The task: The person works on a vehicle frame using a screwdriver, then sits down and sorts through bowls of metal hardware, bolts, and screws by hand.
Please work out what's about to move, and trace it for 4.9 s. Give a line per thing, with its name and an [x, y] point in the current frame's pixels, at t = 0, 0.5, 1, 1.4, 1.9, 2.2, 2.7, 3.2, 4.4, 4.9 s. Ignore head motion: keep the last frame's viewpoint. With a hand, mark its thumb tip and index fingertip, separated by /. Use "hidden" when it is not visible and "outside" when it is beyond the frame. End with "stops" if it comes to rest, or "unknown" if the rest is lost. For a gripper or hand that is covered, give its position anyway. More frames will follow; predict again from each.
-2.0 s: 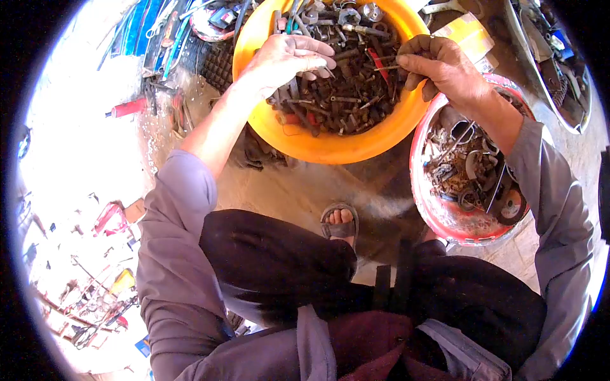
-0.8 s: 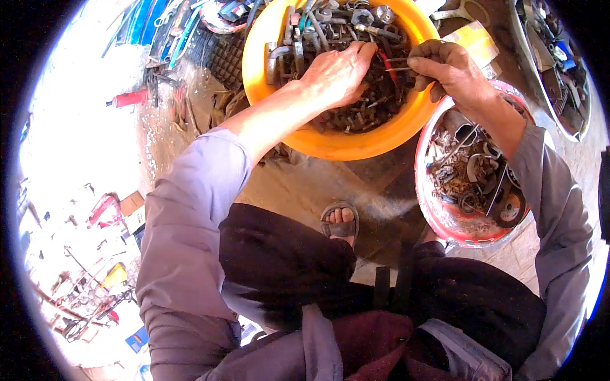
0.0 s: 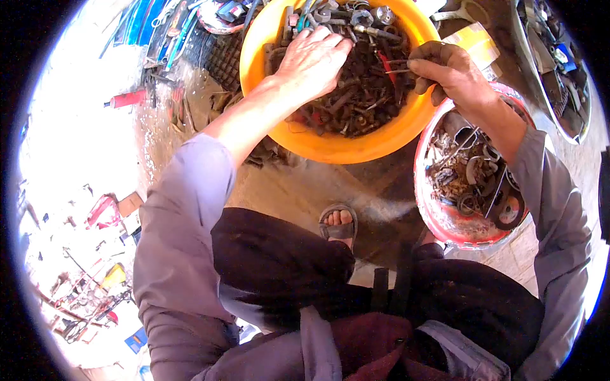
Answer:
left hand: [334, 65]/[346, 43] [343, 78]/[345, 59] [332, 82]/[335, 69] [331, 85]/[332, 68] [359, 97]/[358, 59] [381, 129]/[391, 108] [321, 57]/[327, 43] [333, 79]/[343, 65] [323, 62]/[328, 37] [344, 73]/[347, 53]

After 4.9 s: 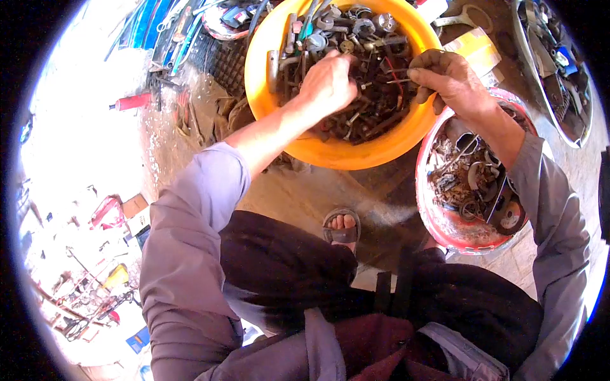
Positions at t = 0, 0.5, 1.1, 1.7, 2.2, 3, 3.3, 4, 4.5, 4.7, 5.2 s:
left hand: [347, 80]/[350, 60] [326, 65]/[339, 49] [335, 79]/[339, 51] [339, 85]/[345, 59] [354, 123]/[359, 104] [369, 107]/[360, 77] [376, 123]/[381, 105] [327, 77]/[335, 59] [329, 89]/[342, 76] [335, 108]/[352, 96] [324, 84]/[334, 76]

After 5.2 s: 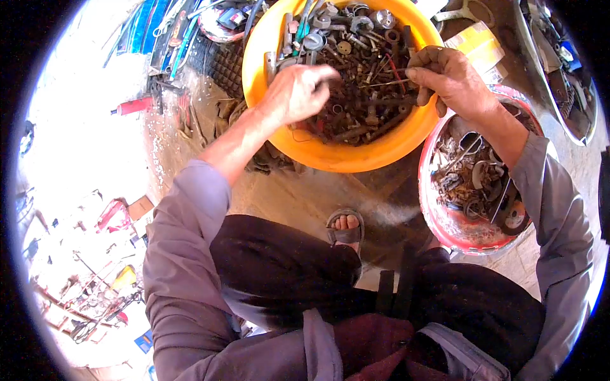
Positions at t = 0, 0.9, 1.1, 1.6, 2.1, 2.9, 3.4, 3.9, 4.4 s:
left hand: [322, 85]/[333, 77] [338, 110]/[347, 103] [317, 71]/[326, 54] [328, 96]/[341, 78] [322, 81]/[332, 63] [334, 95]/[339, 76] [359, 82]/[344, 59] [368, 94]/[358, 69] [395, 114]/[383, 94]

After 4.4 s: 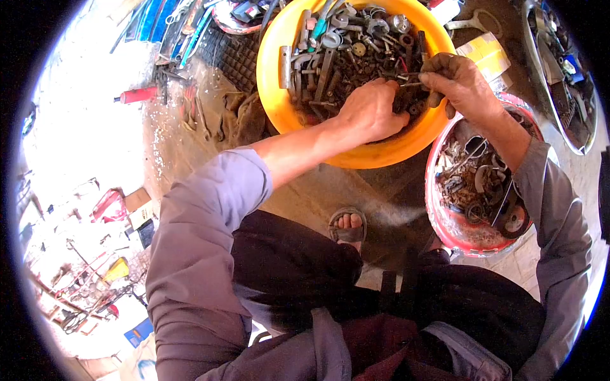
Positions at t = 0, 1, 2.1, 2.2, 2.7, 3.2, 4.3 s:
flat grey metal bar: [325, 72] [325, 72] [343, 72] [345, 71] [352, 70] [358, 67] hidden
left hand: [406, 114]/[395, 95] [355, 128]/[364, 120] [332, 87]/[331, 66] [333, 89]/[331, 69] [343, 79]/[341, 60] [355, 45]/[353, 54] [394, 135]/[388, 122]

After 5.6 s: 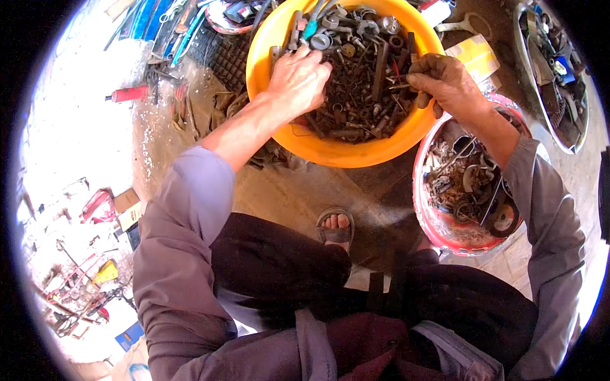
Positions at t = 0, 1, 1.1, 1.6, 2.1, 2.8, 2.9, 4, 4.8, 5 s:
bunch of thin screws: [398, 83] [401, 82] [401, 83] [400, 83] [390, 98] [379, 82] [382, 65] [386, 38] [382, 62] [387, 39]
slender silver screw: hidden [354, 54] [355, 47] [355, 42] [341, 44] [361, 66] [370, 67] [377, 33] [376, 44] [379, 36]
left hand: [310, 90]/[317, 71] [348, 44]/[353, 42] [347, 39]/[354, 32] [351, 48]/[359, 35] [338, 29]/[344, 31] [362, 55]/[370, 53] [368, 55]/[376, 52] [382, 44]/[377, 28] [373, 43]/[372, 38] [374, 37]/[375, 31]
right hand: [410, 78]/[410, 78] [412, 77]/[411, 76] [412, 79]/[411, 78] [411, 80]/[410, 76] [405, 95]/[405, 88] [395, 76]/[392, 72] [399, 60]/[396, 58] [398, 44]/[395, 43] [388, 73]/[391, 62] [388, 52]/[386, 58]

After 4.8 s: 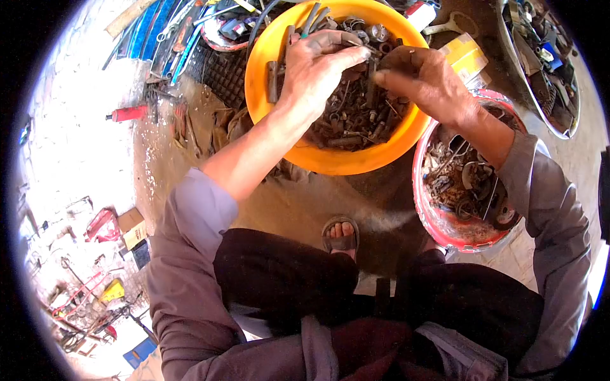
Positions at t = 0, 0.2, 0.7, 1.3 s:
bunch of thin screws: [373, 70] [376, 46] [397, 90] [402, 225]
slender silver screw: [366, 52] [368, 45] [337, 72] hidden
left hand: [363, 52]/[361, 47] [363, 46]/[364, 40] [334, 71]/[333, 66] [323, 97]/[321, 84]
right hand: [380, 79]/[382, 69] [378, 60]/[377, 65] [408, 90]/[407, 93] [416, 229]/[418, 226]

